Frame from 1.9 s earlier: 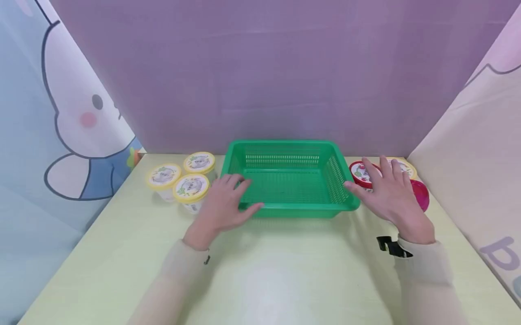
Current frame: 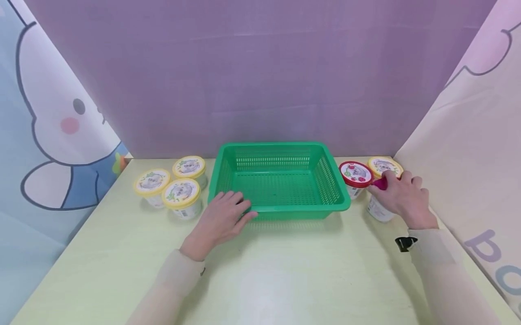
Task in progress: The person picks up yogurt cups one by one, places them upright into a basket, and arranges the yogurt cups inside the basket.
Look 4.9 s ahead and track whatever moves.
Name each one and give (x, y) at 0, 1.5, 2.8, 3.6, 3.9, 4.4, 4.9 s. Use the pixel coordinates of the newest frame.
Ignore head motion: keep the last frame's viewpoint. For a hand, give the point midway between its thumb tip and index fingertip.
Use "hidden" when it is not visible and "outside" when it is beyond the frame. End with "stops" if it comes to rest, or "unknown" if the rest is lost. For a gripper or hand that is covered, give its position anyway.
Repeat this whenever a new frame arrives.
yogurt cup with magenta domed lid: (382, 200) (376, 183) (352, 170) (328, 175) (322, 180) (315, 186) (311, 189)
right hand: (376, 180) (374, 166) (349, 153) (322, 160) (315, 166) (306, 175) (301, 182)

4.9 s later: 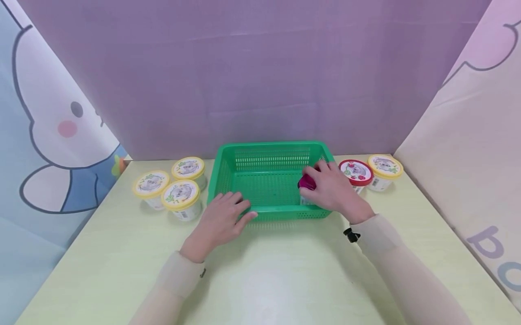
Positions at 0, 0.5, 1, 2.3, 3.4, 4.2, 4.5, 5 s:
right hand: (301, 181) (299, 185) (294, 184) (319, 159) (342, 157) (340, 169) (338, 172) (338, 173)

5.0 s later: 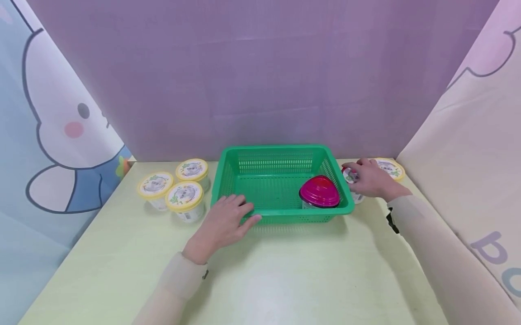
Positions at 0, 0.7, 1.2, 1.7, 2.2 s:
yogurt cup with red-rimmed lid: (355, 181) (358, 176) (359, 169) (357, 162) (347, 158)
right hand: (340, 177) (348, 168) (348, 160) (348, 153) (338, 147)

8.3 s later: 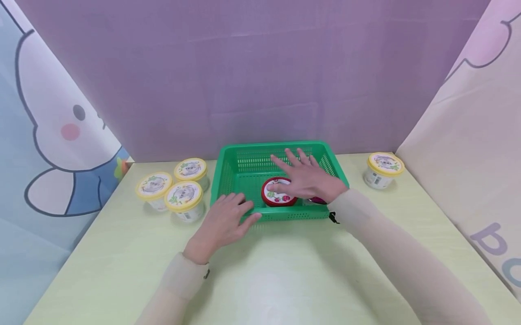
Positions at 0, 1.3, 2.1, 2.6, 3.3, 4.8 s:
yogurt cup with yellow-rimmed lid: (383, 171) (383, 171) (383, 171) (383, 171) (383, 171) (370, 174)
right hand: (269, 171) (312, 153) (340, 152) (354, 150) (366, 154) (361, 160)

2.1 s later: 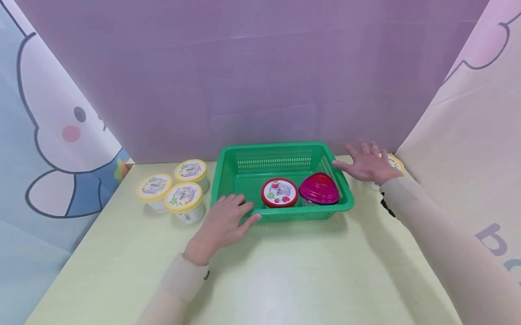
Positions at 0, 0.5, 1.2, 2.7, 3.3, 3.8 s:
yogurt cup with yellow-rimmed lid: (391, 169) (391, 169) (391, 169) (368, 175) (357, 165) (350, 154)
right hand: (339, 153) (353, 151) (365, 155) (360, 161) (350, 152) (344, 142)

